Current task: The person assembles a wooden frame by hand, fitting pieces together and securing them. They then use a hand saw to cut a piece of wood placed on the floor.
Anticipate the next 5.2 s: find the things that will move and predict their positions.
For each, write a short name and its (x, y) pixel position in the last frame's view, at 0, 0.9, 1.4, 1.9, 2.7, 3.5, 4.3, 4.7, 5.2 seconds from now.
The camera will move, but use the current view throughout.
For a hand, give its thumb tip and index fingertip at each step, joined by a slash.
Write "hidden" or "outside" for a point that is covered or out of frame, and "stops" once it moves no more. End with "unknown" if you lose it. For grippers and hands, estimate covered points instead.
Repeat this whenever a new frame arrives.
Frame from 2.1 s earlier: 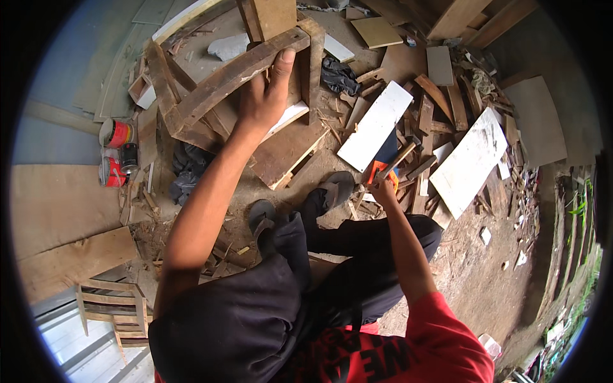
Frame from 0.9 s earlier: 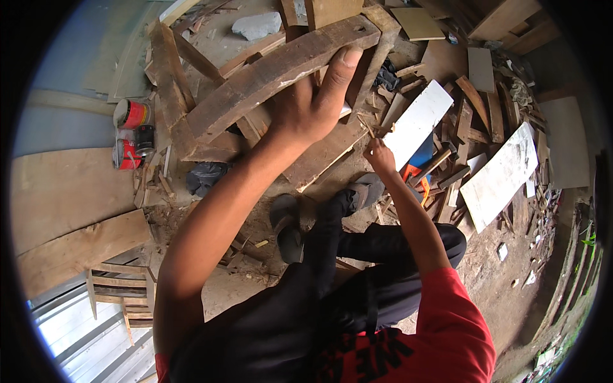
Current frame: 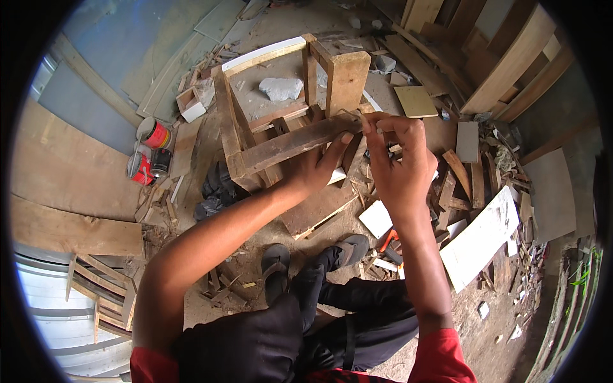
light wooden plank: (342, 107) (347, 105) (345, 96) stops
small thin marking nail: (364, 119) (338, 119) (339, 114) (397, 103) (342, 116) (341, 117) (370, 112) (358, 113) (339, 117)
left hand: (349, 138)/(348, 127) (351, 142)/(349, 125) (353, 141)/(346, 119) (350, 140)/(345, 119) (346, 142)/(340, 118) (346, 142)/(339, 115) (350, 147)/(343, 122) stops
right hand: (370, 131)/(384, 123) (358, 134)/(349, 119) (361, 123)/(357, 113) (394, 104)/(398, 103) (355, 119)/(361, 115) (347, 121)/(352, 119) (370, 113)/(375, 107) (363, 113)/(365, 110) (349, 120)/(352, 116)

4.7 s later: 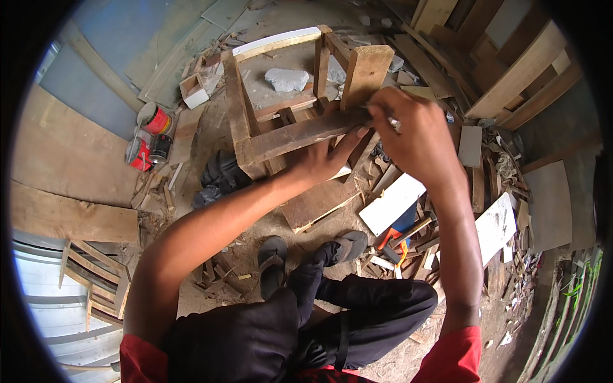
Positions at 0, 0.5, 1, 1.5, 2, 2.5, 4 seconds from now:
small thin marking nail: (374, 109) (355, 112) (367, 110) (355, 112) (378, 114) (394, 110) (408, 116)
right hand: (379, 110)/(380, 107) (365, 115)/(367, 112) (376, 113)/(379, 110) (365, 119)/(365, 112) (384, 116)/(385, 108) (385, 111)/(386, 104) (396, 110)/(399, 110)

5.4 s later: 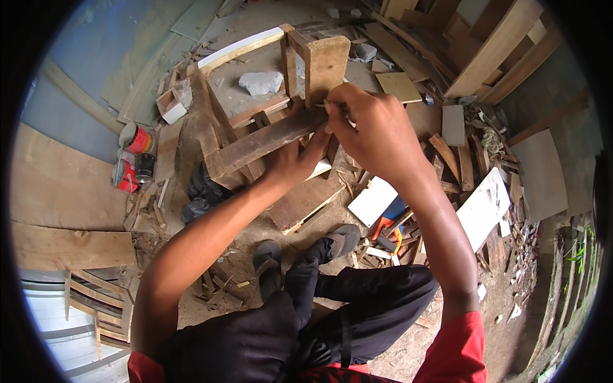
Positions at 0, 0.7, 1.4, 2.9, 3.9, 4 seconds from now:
wooden frame: (268, 110) (270, 107) (269, 110) (283, 106) (278, 123) (280, 122)
light wooden plank: (323, 88) (324, 92) (323, 91) (276, 102) (269, 239) (270, 240)
small thin marking nail: (330, 106) (358, 100) (340, 106) hidden hidden hidden
left hand: (330, 130)/(327, 111) (334, 128)/(330, 109) (332, 130)/(328, 112) (285, 102)/(288, 106) (265, 258)/(265, 239) (266, 260)/(268, 240)
right hand: (340, 110)/(344, 106) (354, 100)/(356, 98) (344, 106)/(348, 105) (368, 234)/(371, 234) (358, 107)/(336, 122) (360, 109)/(337, 124)

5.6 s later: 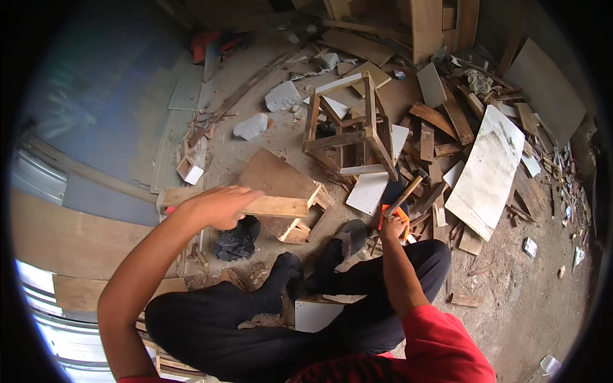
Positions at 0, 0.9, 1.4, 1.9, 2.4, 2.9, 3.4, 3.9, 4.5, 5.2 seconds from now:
light wooden plank: (244, 204) (296, 191) (298, 188) stops
orange-handled hand saw: (395, 215) (380, 257) (360, 264) (357, 261) (355, 265) (358, 271) (359, 270) (359, 263) (363, 269) (349, 228)
left hand: (237, 217)/(259, 193) (314, 193)/(306, 178) (320, 189)/(313, 176) (315, 189)/(312, 175) (318, 189)/(314, 179) (317, 190)/(316, 179) (316, 189)/(312, 174) (314, 188)/(310, 173) (318, 185)/(311, 173) (316, 189)/(313, 176)
right hand: (384, 224)/(391, 215) (363, 271)/(369, 279) (343, 293)/(347, 299) (342, 278)/(350, 293) (337, 280)/(347, 296) (338, 282)/(346, 296) (338, 281)/(344, 294) (339, 276)/(347, 290) (340, 279)/(346, 292) (335, 245)/(338, 254)

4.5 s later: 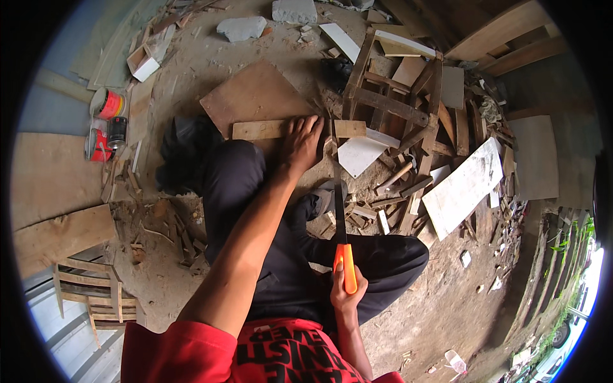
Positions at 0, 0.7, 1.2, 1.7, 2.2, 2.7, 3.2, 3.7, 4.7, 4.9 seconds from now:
light wooden plank: (299, 129) (299, 128) (301, 129) (301, 126) (301, 125) (301, 125) (303, 126) (312, 132) (325, 148) (321, 146)
orange-handled hand saw: (343, 243) (343, 196) (344, 191) (343, 185) (343, 175) (344, 170) (342, 161) (370, 230) (354, 253) (353, 253)
left hand: (324, 135)/(321, 118) (317, 138)/(318, 122) (316, 140)/(320, 123) (316, 137)/(319, 121) (320, 139)/(321, 122) (318, 137)/(321, 120) (324, 137)/(321, 120) (322, 134)/(332, 117) (329, 122)/(319, 127) (323, 119)/(316, 123)
right hand: (339, 262)/(339, 275) (341, 222)/(338, 232) (340, 213)/(338, 221) (341, 208)/(339, 216) (340, 196)/(338, 207) (341, 190)/(341, 204) (337, 182)/(338, 195) (362, 252)/(361, 263) (346, 286)/(350, 287) (344, 281)/(349, 289)

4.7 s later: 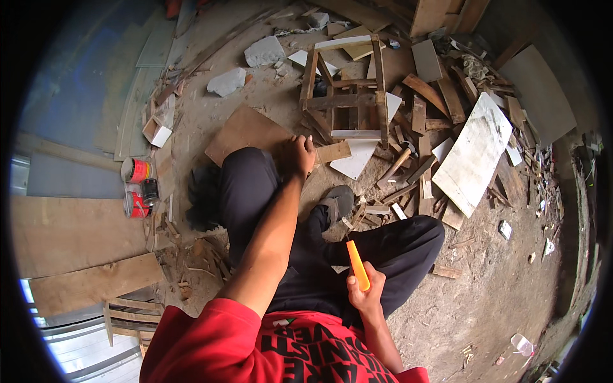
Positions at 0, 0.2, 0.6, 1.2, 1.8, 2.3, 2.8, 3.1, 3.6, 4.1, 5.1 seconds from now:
light wooden plank: (297, 157) (295, 156) (293, 160) (293, 160) (272, 158) (257, 151) (254, 161) (254, 161) (257, 167) (266, 175) (265, 170)
orange-handled hand saw: (350, 242) (350, 243) (345, 249) (346, 242) (333, 223) (319, 203) (322, 208) (311, 215) (319, 219) (325, 221) (329, 225)
low wooden stool with brown plywood top: (251, 141) (251, 141) (251, 141) (251, 141) (251, 141) (251, 141) (263, 149) (253, 160) (248, 159) stops
left hand: (310, 136)/(304, 143) (306, 135)/(302, 141) (309, 134)/(304, 140) (305, 142)/(307, 141) (292, 145)/(284, 137) (250, 157)/(230, 156) (241, 174)/(261, 186) (227, 173)/(231, 182) (286, 163)/(275, 143) (293, 174)/(281, 156) (290, 178)/(280, 160)
right hand: (344, 274)/(356, 278) (345, 271)/(356, 280) (340, 271)/(350, 284) (342, 262)/(351, 277) (330, 246)/(338, 260) (316, 225)/(324, 234) (321, 229)/(327, 235) (312, 235)/(317, 242) (317, 239)/(324, 249) (323, 242)/(329, 252) (327, 247)/(339, 258)

